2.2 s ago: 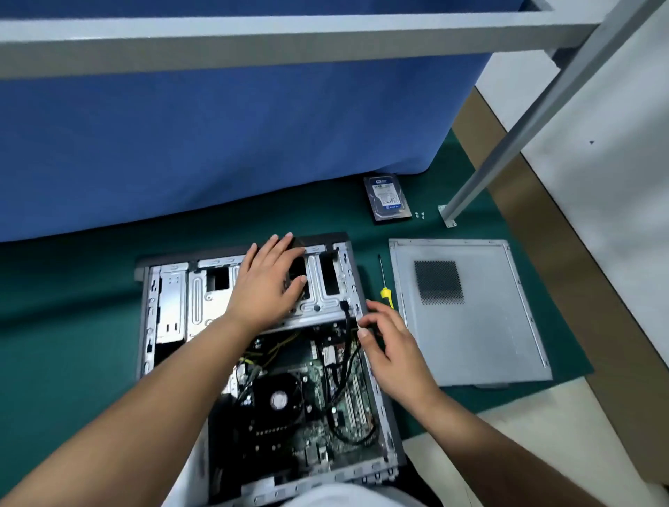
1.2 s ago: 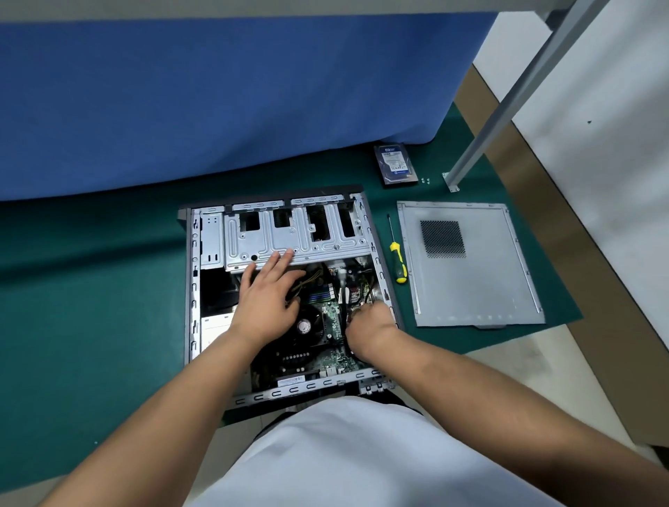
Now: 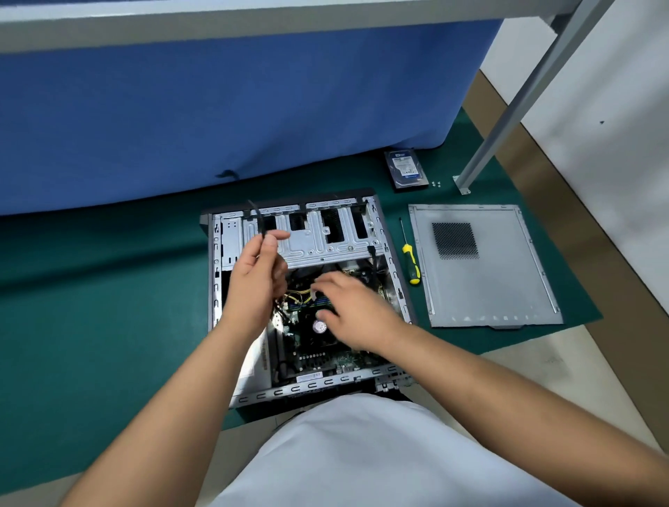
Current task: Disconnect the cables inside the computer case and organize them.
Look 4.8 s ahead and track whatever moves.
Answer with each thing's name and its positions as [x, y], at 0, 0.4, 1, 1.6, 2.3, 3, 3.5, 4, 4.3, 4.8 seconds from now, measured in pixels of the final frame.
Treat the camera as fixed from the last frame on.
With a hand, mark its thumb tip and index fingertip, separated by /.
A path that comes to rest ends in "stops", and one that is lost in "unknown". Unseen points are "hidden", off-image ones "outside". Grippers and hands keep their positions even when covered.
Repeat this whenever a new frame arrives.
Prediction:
black multi-wire power cable: [260, 224] [179, 236] [192, 251] [202, 258] stops
black SATA cable with white label: [374, 266] [374, 266] [374, 266] [381, 263] [378, 254] [372, 252] [360, 255] [355, 266] [352, 258] [351, 253]
left hand: [273, 238]/[288, 240] [153, 211]/[171, 208] [225, 269]/[214, 265] [260, 289]/[260, 289] [377, 293]/[372, 295] [364, 273]/[367, 273] [359, 290]/[357, 276] [353, 307]/[358, 288] [355, 297]/[349, 284] [364, 286]/[360, 275]
right hand: [319, 310]/[313, 279] [298, 315]/[285, 278] [375, 270]/[387, 262] [373, 276]/[377, 282] [376, 258]/[377, 259] [372, 255]/[372, 254] [357, 244]/[351, 236] [346, 235]/[337, 215] stops

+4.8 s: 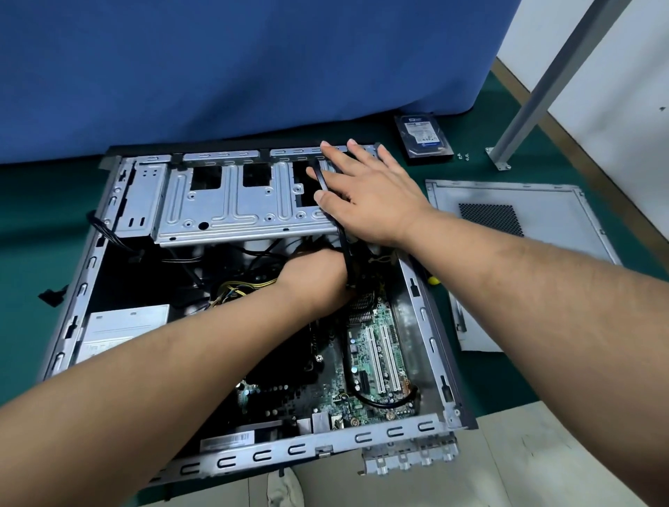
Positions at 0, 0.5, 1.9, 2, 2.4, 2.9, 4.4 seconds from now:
black SATA cable with white label: [343, 235] [344, 235] [301, 188] [232, 144] [192, 151] [165, 153] [247, 172]
left hand: [358, 283]/[353, 267] [357, 286]/[349, 272] [343, 237]/[349, 234] [314, 205]/[324, 201] [288, 191]/[297, 207] [273, 199]/[282, 215] [209, 138]/[240, 145]
right hand: [321, 190]/[312, 172] [321, 191]/[313, 172] [327, 132]/[312, 150] [333, 147]/[313, 150] [315, 190]/[315, 175] [299, 214]/[284, 193] [298, 219]/[307, 221]

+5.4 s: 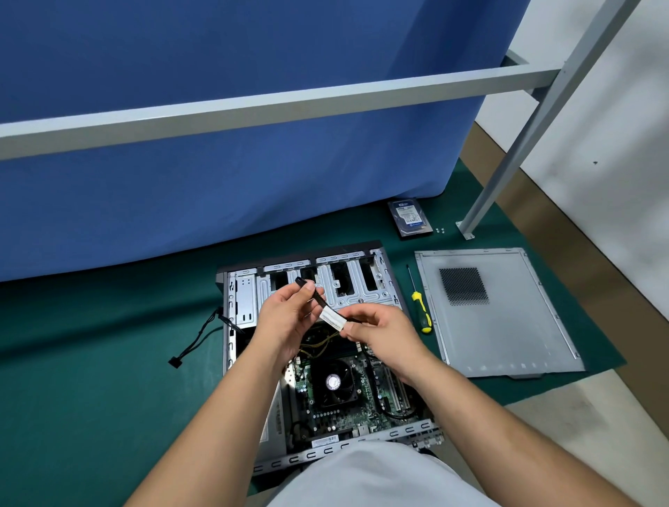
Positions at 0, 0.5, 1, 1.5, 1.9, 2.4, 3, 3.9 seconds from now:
black SATA cable with white label: [324, 306] [334, 298] [379, 256] [385, 226] [374, 226] stops
left hand: [314, 285]/[316, 289] [322, 277]/[318, 282] [338, 232]/[337, 233] [319, 248]/[308, 261] [319, 249]/[309, 262] [324, 259]/[317, 250] [282, 360]/[272, 345] [286, 352]/[270, 359]
right hand: [343, 331]/[336, 313] [358, 320]/[352, 310] [387, 275]/[389, 277] [392, 235]/[402, 233] [386, 232]/[398, 235] [387, 311]/[399, 281] [393, 338]/[398, 301] [373, 354]/[342, 336]

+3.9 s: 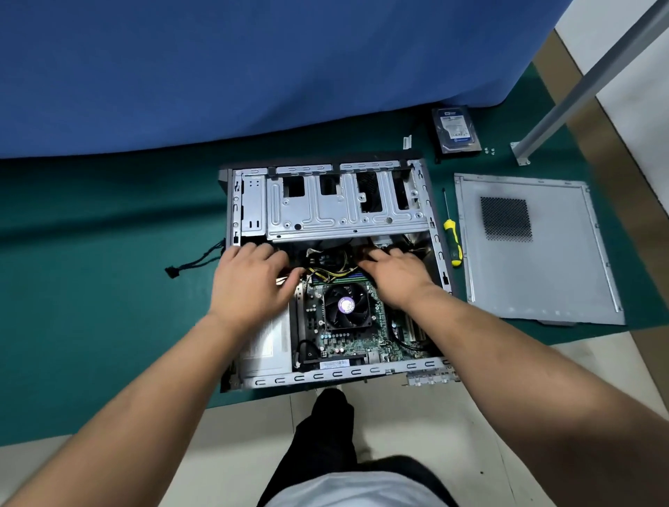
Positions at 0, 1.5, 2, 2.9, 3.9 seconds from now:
black multi-wire power cable: [217, 249] [247, 233] [247, 232] [251, 237] [274, 249]
left hand: [298, 268]/[278, 273] [293, 263]/[304, 240] [296, 262]/[302, 246] [298, 264]/[303, 260] [289, 234]/[294, 224]
right hand: [393, 282]/[360, 259] [355, 252]/[357, 237] [359, 252]/[356, 236] [356, 250]/[355, 241] [359, 288]/[359, 296]

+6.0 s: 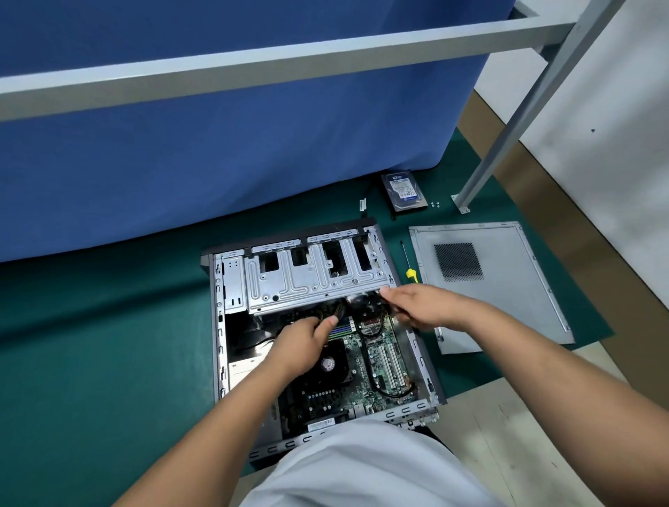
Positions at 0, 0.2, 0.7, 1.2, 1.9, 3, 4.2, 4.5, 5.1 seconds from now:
black multi-wire power cable: [358, 298] [344, 277] [342, 302] [324, 323] [323, 327] [393, 209] [380, 202] stops
left hand: [332, 311]/[323, 335] [329, 293]/[341, 315] [325, 289]/[359, 308] [321, 290]/[335, 300] [299, 277]/[307, 296] [302, 241]/[299, 228] [305, 245]/[299, 227] [310, 273]/[309, 251] [330, 381]/[331, 339]
right hand: [376, 291]/[385, 309] [359, 288]/[355, 301] [331, 321]/[349, 318] [322, 344]/[329, 355] [331, 343]/[337, 338] [396, 225]/[397, 230] [382, 229]/[385, 226] [374, 290]/[386, 255] [379, 301]/[381, 279]

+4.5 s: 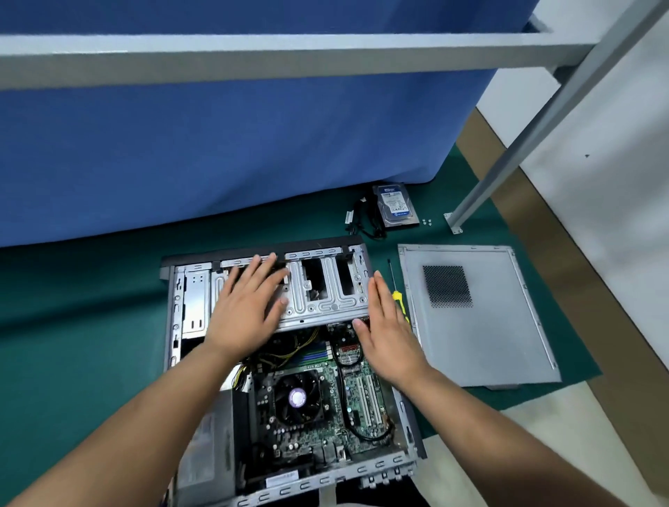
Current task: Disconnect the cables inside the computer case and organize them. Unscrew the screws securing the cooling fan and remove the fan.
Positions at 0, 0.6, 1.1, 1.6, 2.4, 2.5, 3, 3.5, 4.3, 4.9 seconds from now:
yellow and green screwdriver: [397, 297] [397, 297] [397, 297] [403, 319] [337, 366] [335, 360] [270, 352] [222, 329] stops
left hand: [284, 296]/[286, 270] [298, 421]/[303, 370] [299, 420]/[303, 369] [307, 413]/[304, 366] [282, 383]/[274, 382] [287, 387]/[277, 391] [254, 362]/[249, 368] [211, 345]/[205, 367] stops
right hand: [355, 320]/[371, 281] [360, 333]/[364, 307] [398, 328]/[394, 317] [406, 343]/[397, 337] [371, 335]/[372, 326] [362, 328]/[367, 316] [303, 343]/[320, 302] [271, 387]/[259, 368] [266, 380]/[257, 372] [263, 381]/[257, 373]

